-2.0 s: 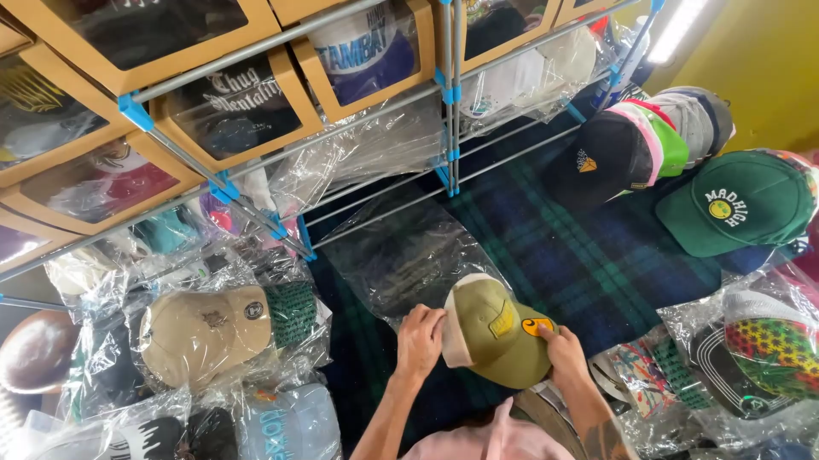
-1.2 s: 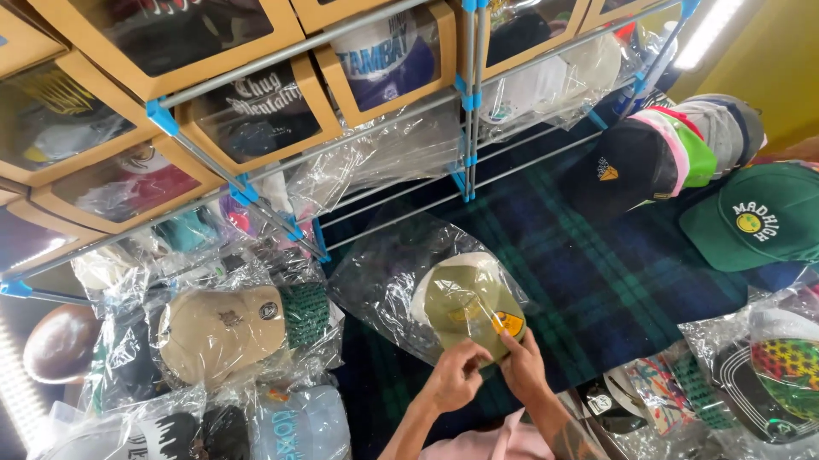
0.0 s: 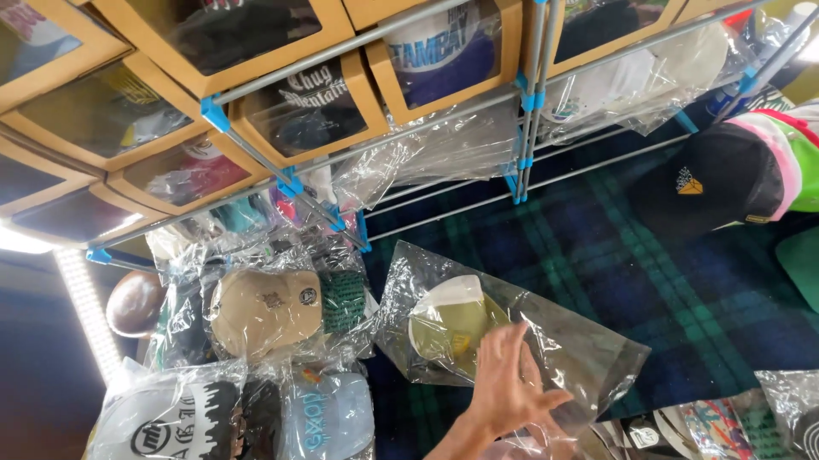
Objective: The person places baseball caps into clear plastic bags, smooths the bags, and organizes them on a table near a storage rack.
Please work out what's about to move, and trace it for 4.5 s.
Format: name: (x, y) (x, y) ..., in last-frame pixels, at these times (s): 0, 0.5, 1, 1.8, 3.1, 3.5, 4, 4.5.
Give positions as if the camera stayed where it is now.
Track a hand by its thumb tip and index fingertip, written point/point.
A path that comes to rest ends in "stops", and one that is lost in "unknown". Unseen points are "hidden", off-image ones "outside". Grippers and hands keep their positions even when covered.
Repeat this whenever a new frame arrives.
olive and white trucker cap: (457, 327) (457, 310) (481, 273) (461, 275) (463, 296) (459, 256) (480, 331) (493, 314)
clear plastic bag: (502, 335) (514, 331) (534, 313) (494, 327) (493, 353) (462, 260) (478, 324) (492, 306)
left hand: (565, 393)/(538, 325) (622, 374)/(631, 373) (500, 369)/(482, 357) (437, 358)/(443, 356) (429, 339)/(409, 305) (407, 301)/(405, 302) (465, 364)/(447, 332) (433, 301)/(424, 282)
right hand: (487, 331)/(500, 313) (497, 320)/(500, 306) (527, 295)/(518, 285) (502, 323)/(494, 323) (543, 303)/(547, 267) (549, 275)/(555, 279) (511, 352)/(526, 314) (543, 313)/(545, 303)

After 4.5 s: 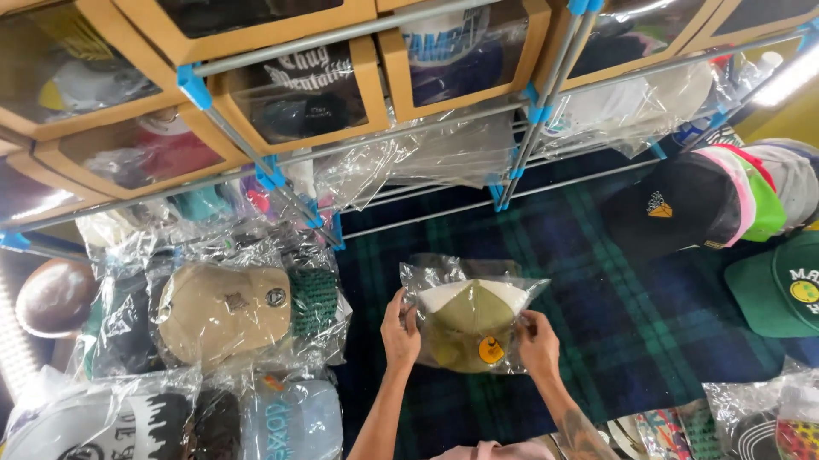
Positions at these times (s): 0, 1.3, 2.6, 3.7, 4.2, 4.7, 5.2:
olive and white trucker cap: (471, 323) (480, 303) (145, 305) (73, 326) (111, 313) stops
clear plastic bag: (471, 316) (481, 303) (150, 302) (81, 326) (111, 311) stops
clear plastic bag: hidden hidden hidden hidden hidden (466, 159) (482, 170)
left hand: (412, 308)/(404, 288) (434, 309)/(404, 289) (119, 385)/(97, 376) (137, 331)/(93, 314) (272, 345)/(253, 324) (465, 217)/(465, 183) (463, 144)/(474, 132)
right hand: (519, 324)/(521, 314) (516, 335)/(545, 321) (206, 267)/(197, 239) (149, 323)/(91, 314) (322, 325)/(311, 310) (496, 199)/(498, 196) (503, 208)/(501, 209)

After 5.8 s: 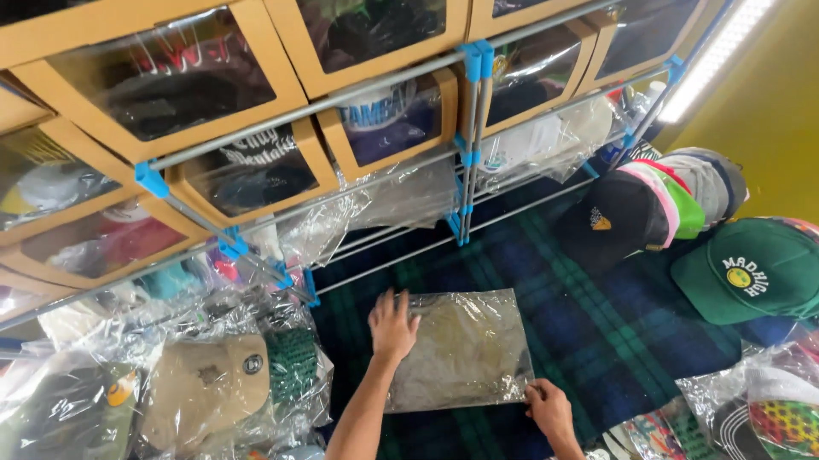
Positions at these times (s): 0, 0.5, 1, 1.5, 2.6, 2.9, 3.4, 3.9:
clear plastic bag: (458, 350) (451, 347) (468, 376) (467, 389) (415, 375) (427, 379) (455, 366) (422, 345)
left hand: (419, 315)/(407, 292) (381, 334)/(383, 332) (425, 373)/(427, 377) (410, 368)/(415, 367) (326, 391)/(328, 391) (403, 352)/(374, 332) (365, 413)/(351, 399) (393, 450)/(406, 454)
right hand: (527, 385)/(522, 391) (522, 357)/(535, 341) (434, 357)/(431, 370) (423, 361)/(423, 364) (486, 332)/(473, 338) (462, 342)/(452, 342) (525, 297)/(519, 297) (504, 277)/(499, 279)

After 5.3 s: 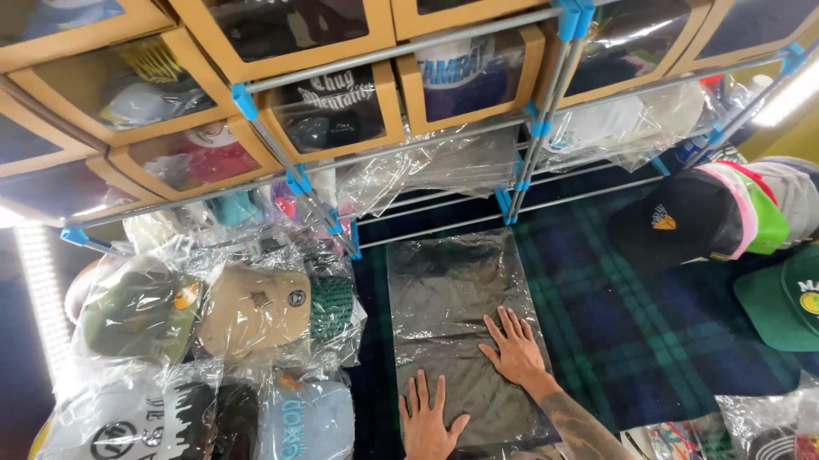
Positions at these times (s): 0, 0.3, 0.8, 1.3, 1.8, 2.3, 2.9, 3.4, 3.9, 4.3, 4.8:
clear plastic bag: (463, 335) (451, 327) (461, 311) (578, 261) (578, 261) (578, 261) (444, 340) (441, 333) (456, 321) (449, 309) (448, 312)
green MADHIGH smiley cap: (783, 300) (783, 300) (783, 300) (783, 300) (787, 306) (795, 298) (490, 331) (495, 329) (518, 430) (504, 403) (478, 341)
left hand: (470, 409)/(441, 371) (469, 403)/(437, 367) (493, 357)/(468, 325) (714, 296)/(712, 267) (734, 303)/(726, 307) (728, 325)/(724, 320) (477, 440)/(463, 400) (458, 410)/(461, 403) (453, 357)/(446, 367) (448, 340)/(441, 348) (445, 368)/(451, 371)
right hand: (478, 344)/(483, 311) (483, 341)/(488, 310) (504, 323)/(512, 293) (736, 303)/(756, 300) (787, 347)/(769, 351) (774, 346)/(777, 333) (524, 360)/(526, 350) (531, 360)/(529, 347) (545, 398)/(530, 387) (544, 383)/(537, 379) (532, 367)/(531, 377)

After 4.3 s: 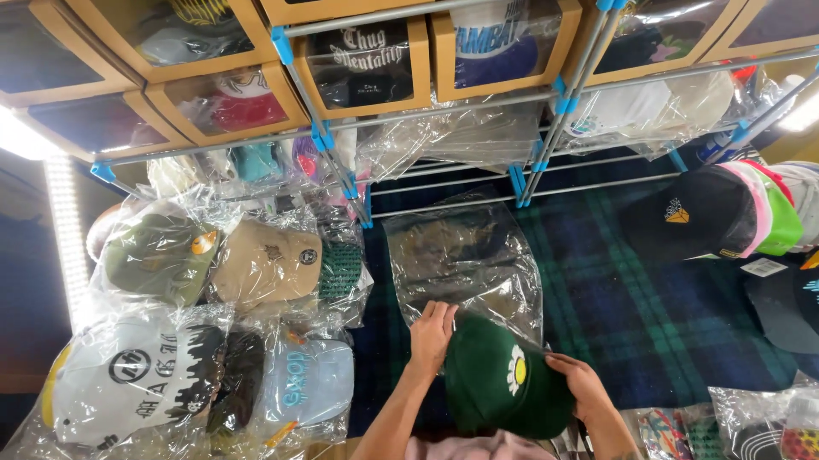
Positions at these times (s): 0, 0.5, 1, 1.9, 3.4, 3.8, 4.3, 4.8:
clear plastic bag: (463, 271) (462, 274) (464, 293) (467, 301) (477, 321) (467, 323) stops
green MADHIGH smiley cap: (504, 376) (483, 316) (467, 289) (453, 293) (462, 283) (464, 289) (462, 285) (462, 278)
left hand: (456, 309)/(448, 316) (450, 336)/(456, 338) (467, 367)/(474, 365) (516, 389)/(534, 389) (441, 370)/(431, 349) (465, 358)/(452, 325) (451, 349)/(434, 321) (409, 320)/(399, 301)
right hand: (546, 358)/(539, 356) (534, 344)/(532, 354) (502, 346)/(503, 322) (509, 316)/(510, 299) (542, 423)/(542, 401) (500, 333)/(515, 303) (502, 329)/(521, 300) (523, 305)/(531, 286)

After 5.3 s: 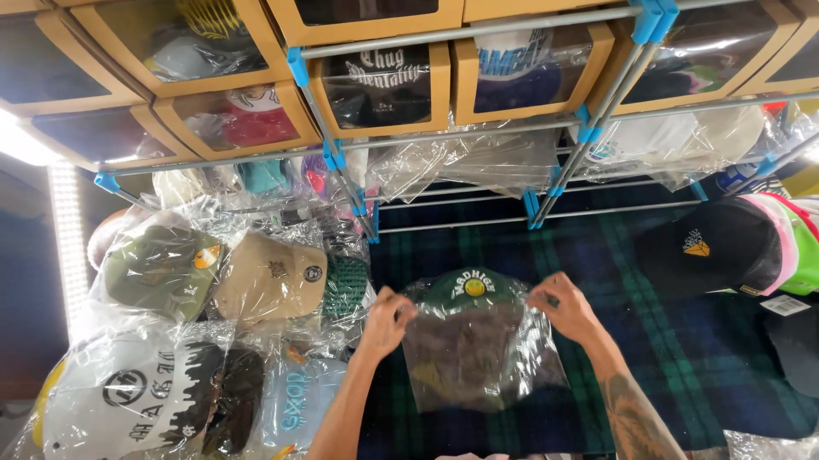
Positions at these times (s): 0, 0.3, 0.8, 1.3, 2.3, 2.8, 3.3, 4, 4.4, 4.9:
clear plastic bag: (477, 339) (471, 274) (464, 336) (479, 320) (475, 316) (457, 293) (444, 312) (464, 299) (469, 272) (453, 300)
green MADHIGH smiley cap: (471, 296) (470, 255) (468, 339) (478, 322) (479, 315) (456, 280) (444, 292) (460, 293) (466, 268) (449, 287)
left hand: (415, 310)/(413, 310) (404, 286)/(407, 287) (443, 373)/(432, 340) (460, 338)/(450, 305) (426, 310)/(426, 309) (403, 313)/(399, 308) (411, 337)/(394, 348) (407, 274)/(408, 264) (399, 243)/(397, 232) (408, 350)/(390, 332)
right hand: (529, 300)/(529, 295) (541, 283)/(545, 285) (506, 369)/(520, 341) (486, 341)/(521, 313) (528, 321)/(527, 321) (570, 255)/(519, 265) (506, 286)/(503, 288) (476, 362)/(504, 341) (488, 332)/(500, 324) (508, 279)/(508, 276)

